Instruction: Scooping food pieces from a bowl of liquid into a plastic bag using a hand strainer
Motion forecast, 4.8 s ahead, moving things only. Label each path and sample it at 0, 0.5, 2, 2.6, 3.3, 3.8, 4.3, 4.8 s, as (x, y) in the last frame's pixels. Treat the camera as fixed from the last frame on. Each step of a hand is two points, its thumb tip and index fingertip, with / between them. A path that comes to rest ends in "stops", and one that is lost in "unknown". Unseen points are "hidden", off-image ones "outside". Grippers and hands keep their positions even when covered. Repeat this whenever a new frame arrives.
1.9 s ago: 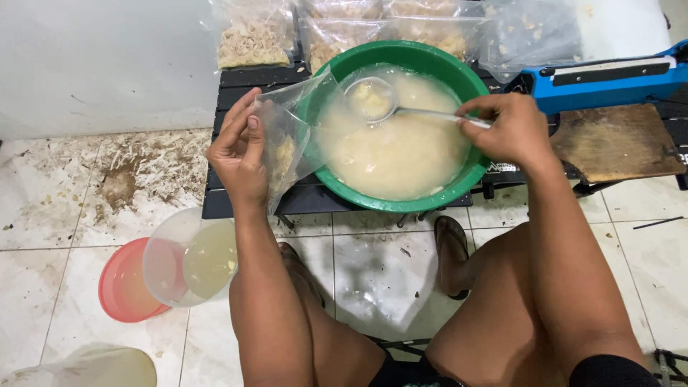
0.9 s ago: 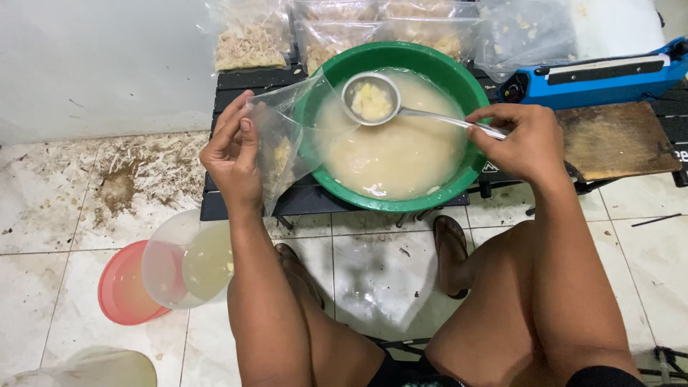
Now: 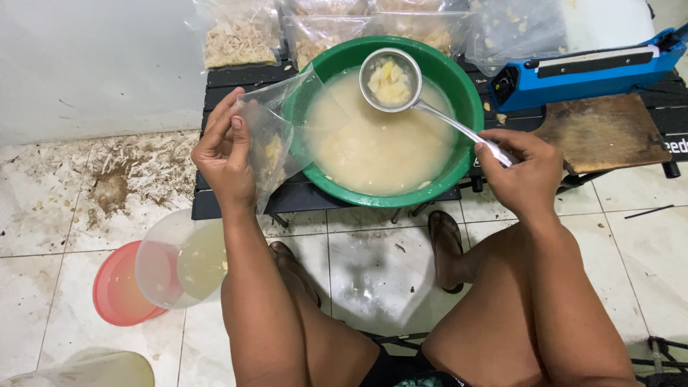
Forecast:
left hand: (241, 117)/(244, 105) (246, 120)/(246, 107) (244, 120)/(244, 108) (251, 120)/(249, 109) (235, 121)/(234, 106) stops

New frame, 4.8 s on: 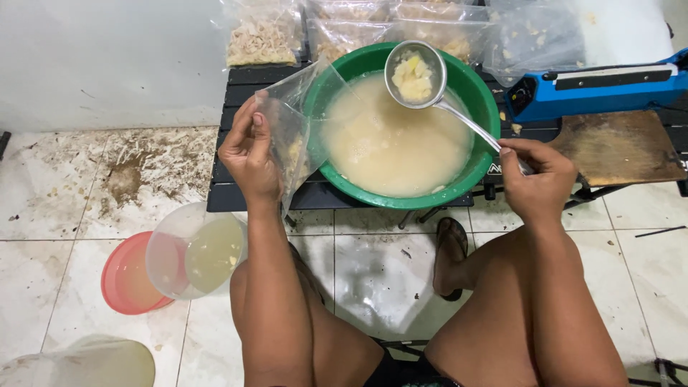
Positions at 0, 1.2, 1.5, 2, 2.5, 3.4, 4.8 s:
metal hand strainer: (440, 101) (437, 104) (439, 102) (432, 114) (436, 107) (433, 109) (443, 108)

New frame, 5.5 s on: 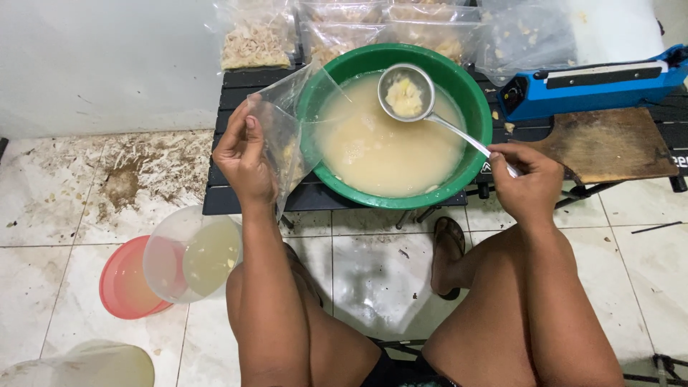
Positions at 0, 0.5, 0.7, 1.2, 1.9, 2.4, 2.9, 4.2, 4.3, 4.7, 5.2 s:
metal hand strainer: (430, 115) (440, 99) (432, 111) (440, 105) (435, 110) (440, 107) (396, 76) (288, 106) (289, 108) (305, 90) (319, 104)
open clear plastic bag: (291, 129) (291, 129) (291, 129) (291, 128) (291, 130) (291, 128) (288, 129) (268, 131) (270, 132) (269, 127) (282, 129)
left hand: (254, 119)/(251, 106) (253, 119)/(252, 106) (253, 119)/(250, 106) (254, 119)/(253, 106) (254, 119)/(254, 106) (253, 119)/(253, 105) (254, 116)/(252, 103) (233, 118)/(225, 99) (232, 117)/(225, 100) (242, 119)/(229, 98) (252, 118)/(241, 100)
right hand: (496, 154)/(489, 148) (507, 149)/(501, 142) (501, 151)/(495, 144) (505, 151)/(500, 143) (501, 152)/(498, 146) (503, 152)/(502, 151) (494, 120)/(495, 119) (389, 103)/(386, 112) (391, 110)/(388, 113) (399, 108)/(401, 108) (417, 117)/(419, 110)

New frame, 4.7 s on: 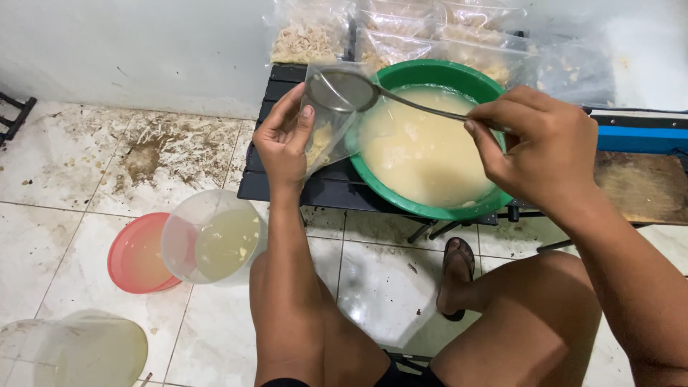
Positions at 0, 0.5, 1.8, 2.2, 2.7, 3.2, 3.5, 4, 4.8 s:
metal hand strainer: (378, 90) (389, 105) (363, 110) (381, 88) (386, 65) (379, 85) (464, 40) (488, 105) (451, 123)
open clear plastic bag: (333, 120) (344, 124) (344, 124) (343, 116) (340, 94) (336, 107) (343, 111) (350, 116) (350, 115)
left hand: (311, 109)/(301, 88) (319, 110)/(311, 91) (314, 107)/(314, 94) (339, 129)/(312, 85) (323, 142)/(326, 146) (327, 145)/(324, 151) (335, 147)/(333, 153) (348, 158)/(337, 158) (306, 149)/(302, 138)
right hand: (468, 119)/(470, 119) (485, 129)/(487, 124) (469, 105)/(451, 125) (496, 98)/(481, 121) (500, 77)/(484, 98) (493, 90)/(478, 110) (584, 97)/(585, 92) (546, 153)/(545, 144) (504, 158)/(504, 153)

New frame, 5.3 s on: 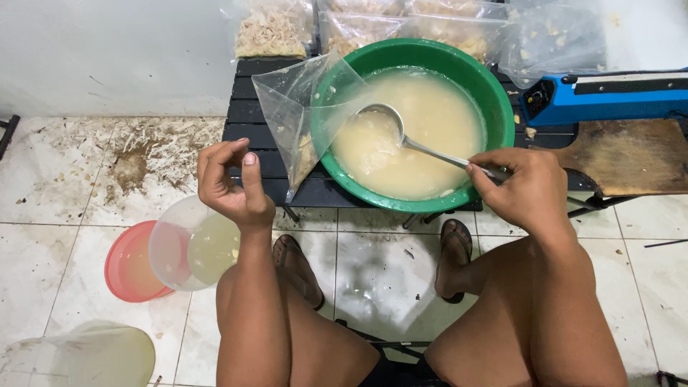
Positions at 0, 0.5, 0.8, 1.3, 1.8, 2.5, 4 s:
metal hand strainer: (405, 141) (399, 167) (411, 157) (425, 147) (431, 141) stops
right hand: (473, 165)/(473, 162) (476, 180)/(474, 184) (482, 176)/(485, 173) (497, 168)/(501, 165) (499, 163)/(503, 162) (500, 162)/(504, 160) (506, 162)/(508, 162)

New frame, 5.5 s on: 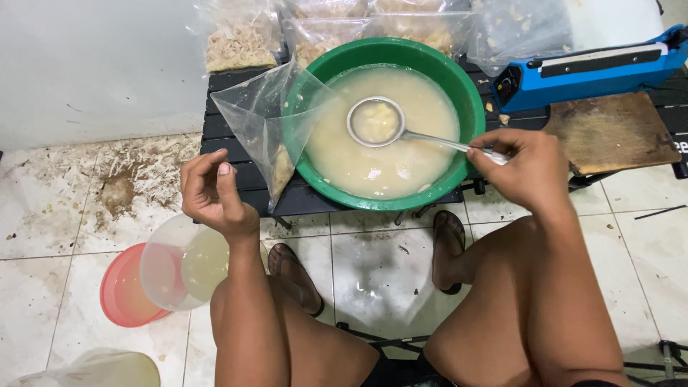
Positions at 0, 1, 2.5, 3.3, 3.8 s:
metal hand strainer: (404, 132) (407, 127) (433, 61) stops
right hand: (471, 153)/(474, 146) (473, 148)/(477, 142) (498, 122)/(505, 109) (506, 118)/(510, 108) (506, 114)/(505, 111)

